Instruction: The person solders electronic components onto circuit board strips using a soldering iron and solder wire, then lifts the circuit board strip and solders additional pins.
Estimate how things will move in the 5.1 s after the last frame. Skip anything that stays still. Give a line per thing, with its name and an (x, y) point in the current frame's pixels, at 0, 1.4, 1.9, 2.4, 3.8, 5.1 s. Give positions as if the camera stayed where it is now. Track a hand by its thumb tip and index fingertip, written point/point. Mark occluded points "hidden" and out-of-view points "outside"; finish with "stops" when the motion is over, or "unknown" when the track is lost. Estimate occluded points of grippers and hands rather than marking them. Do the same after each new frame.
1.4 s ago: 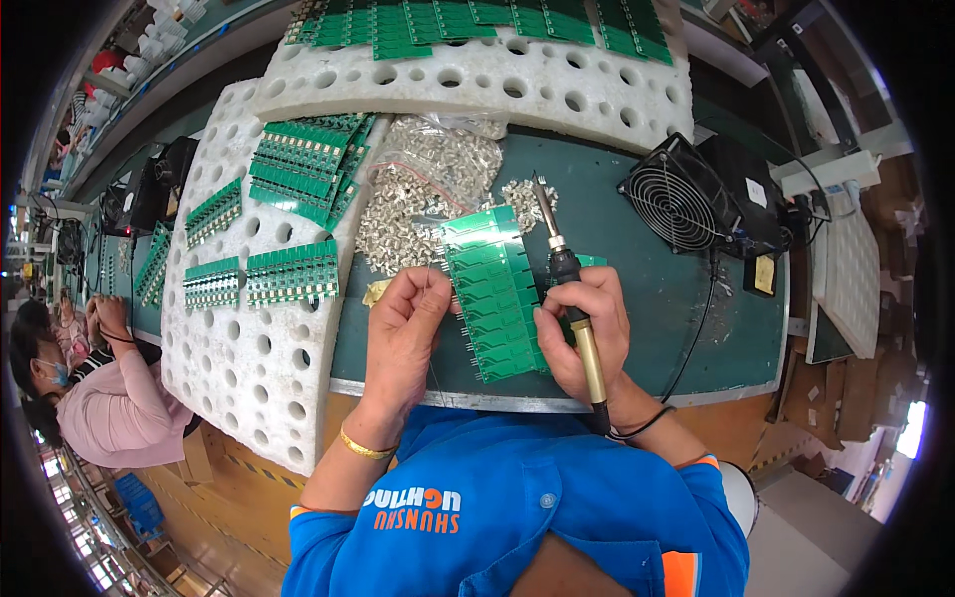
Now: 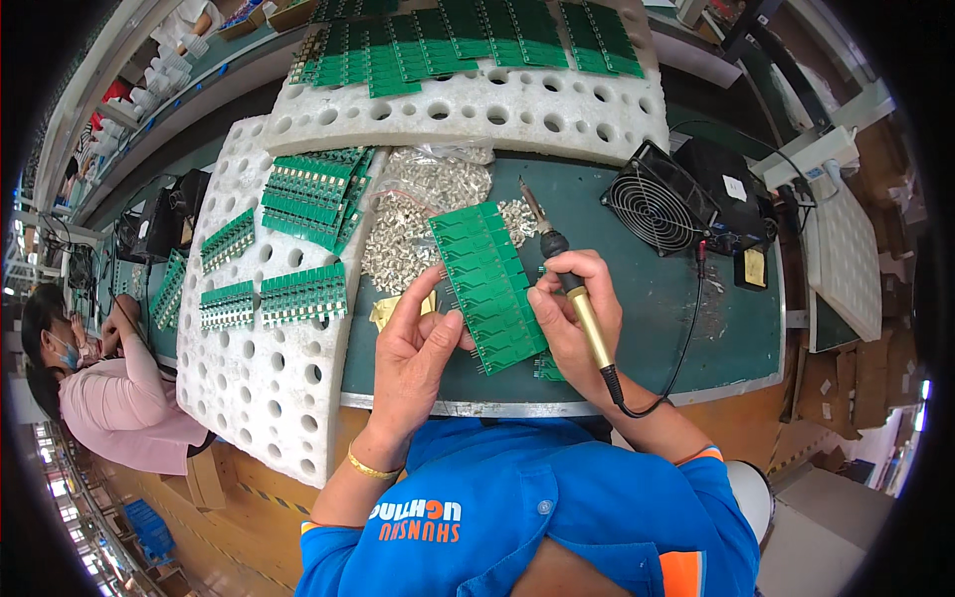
soldering iron: (569, 279) (608, 235) (591, 315) (569, 310) (588, 321) (596, 281)
green circuit board panel: (488, 288) (529, 203) (500, 212) (505, 217) (501, 227) (514, 248)
left hand: (458, 315)/(443, 268) (494, 296)/(472, 256) (453, 293)/(443, 255) (449, 278)/(443, 246) (431, 279)/(436, 252) (432, 291)/(448, 265)
right hand: (530, 292)/(546, 263) (559, 250)/(597, 231) (607, 352)/(583, 326) (574, 340)/(556, 318) (604, 353)/(581, 331) (580, 357)/(582, 298)

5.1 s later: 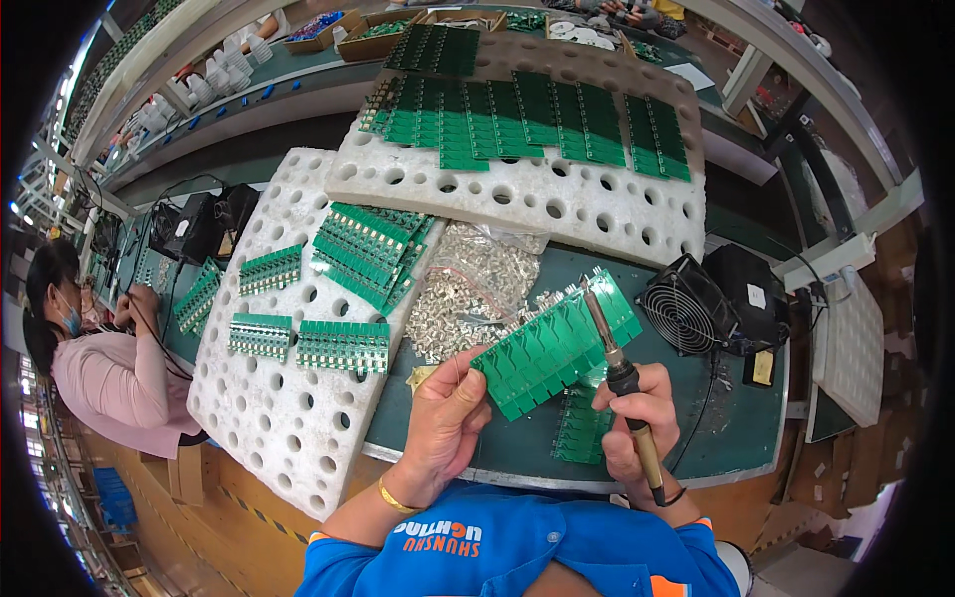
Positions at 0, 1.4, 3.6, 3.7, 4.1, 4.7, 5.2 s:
soldering iron: (625, 388) (619, 385) (694, 422) (696, 421) (672, 427) (617, 433) (643, 427)
green circuit board panel: (555, 343) (562, 355) (583, 114) (587, 113) (596, 122) stops
solder wire: hidden hidden hidden hidden (541, 419) (586, 452) (559, 462)
left hand: (476, 372)/(491, 348) (479, 377)/(502, 358) (567, 121)/(557, 116) (570, 123)/(560, 120) (549, 275)/(578, 288) (583, 464)/(584, 468) (513, 472)/(514, 482)
right hand: (602, 451)/(611, 401) (583, 418)/(601, 392) (658, 432)/(682, 417) (659, 438)/(683, 422) (632, 454)/(657, 436) (586, 452)/(604, 441) (606, 443)/(628, 437)

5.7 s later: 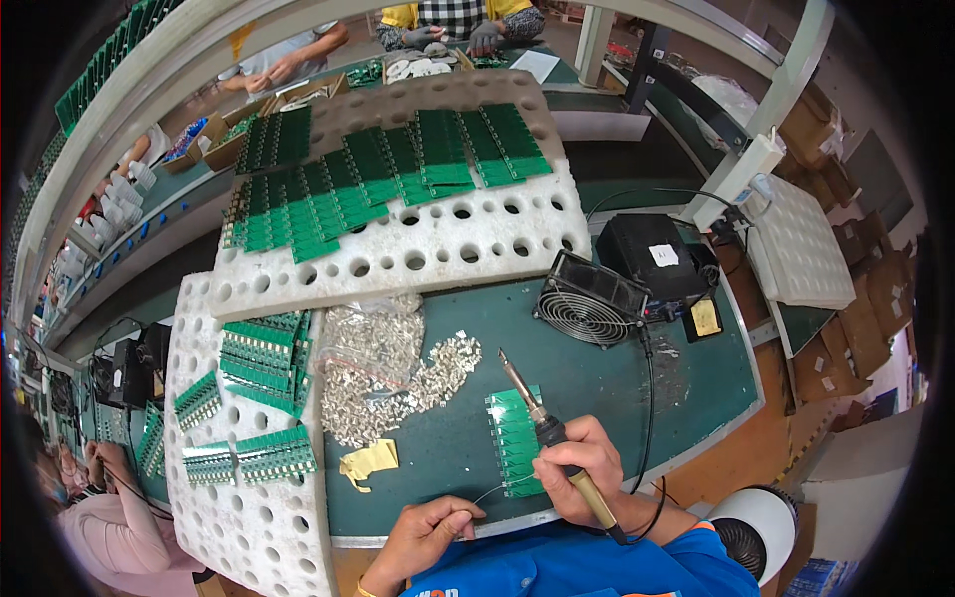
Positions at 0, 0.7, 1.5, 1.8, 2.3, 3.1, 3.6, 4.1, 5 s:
soldering iron: (555, 440) (547, 450) (582, 444) (571, 443) (557, 441) (558, 443) (555, 443) (553, 445) (550, 452)
solder wire: (492, 490) (492, 478) (449, 459) (460, 428) (461, 434) (466, 429) stops
left hand: (467, 513)/(479, 513) (462, 500)/(467, 501) (450, 471)/(448, 468) (452, 446)/(451, 443) (458, 443)/(457, 442) (458, 444)/(457, 441) (461, 448)/(460, 441) stops
right hand: (531, 463)/(543, 449) (530, 465)/(532, 461) (561, 468)/(569, 449) (565, 460)/(565, 434) (542, 443)/(545, 431) (544, 443)/(544, 433) (544, 442)/(543, 433) (542, 448)/(540, 435) (540, 455)/(542, 444)

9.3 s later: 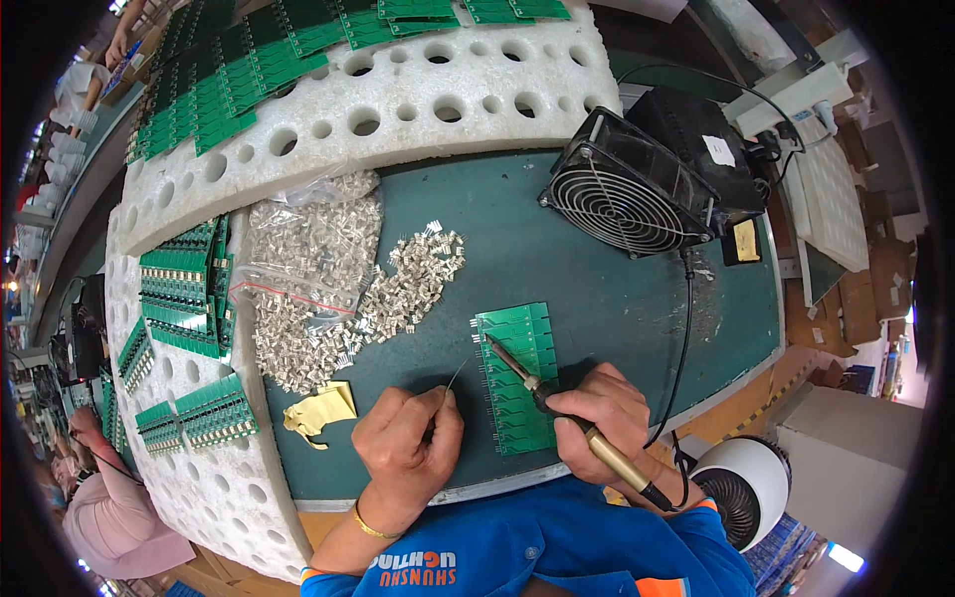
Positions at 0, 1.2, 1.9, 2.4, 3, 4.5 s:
soldering iron: (566, 412) (559, 421) (570, 428) (565, 424) (565, 423) (559, 435)
right hand: (554, 416)/(557, 398) (546, 429)/(552, 410) (559, 428)/(564, 412) (553, 425)/(557, 412) (555, 424)/(556, 411) (546, 440)/(554, 424)

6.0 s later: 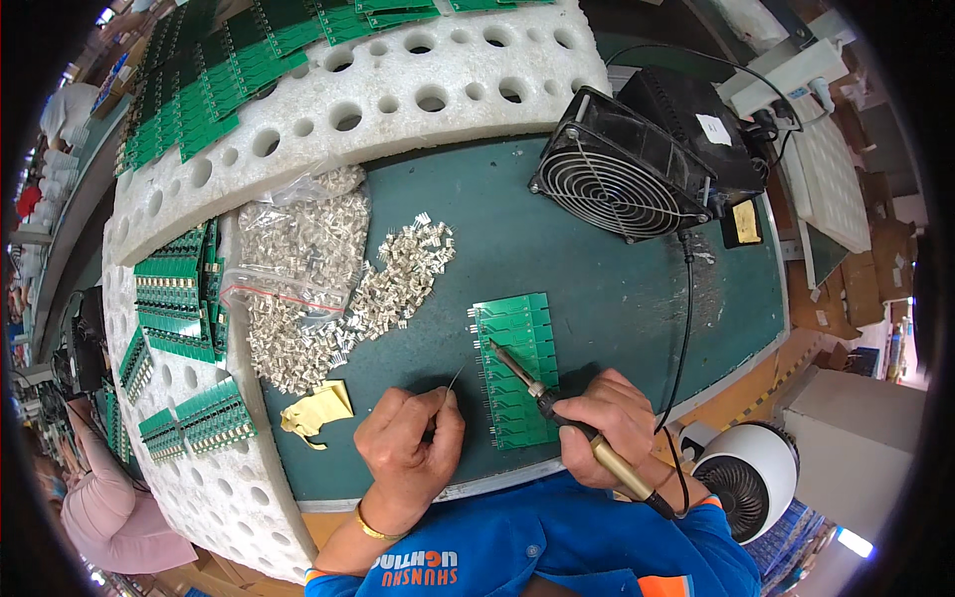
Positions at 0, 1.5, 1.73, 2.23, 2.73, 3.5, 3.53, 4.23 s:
soldering iron: (567, 419) (568, 432) (567, 430) (566, 429) (567, 430) stops
right hand: (557, 422)/(562, 405) (557, 432)/(562, 415) (556, 431)/(561, 414) (553, 432)/(558, 415) (555, 433)/(558, 418) (549, 450)/(558, 427) (549, 450)/(558, 427) (551, 441)/(558, 424)

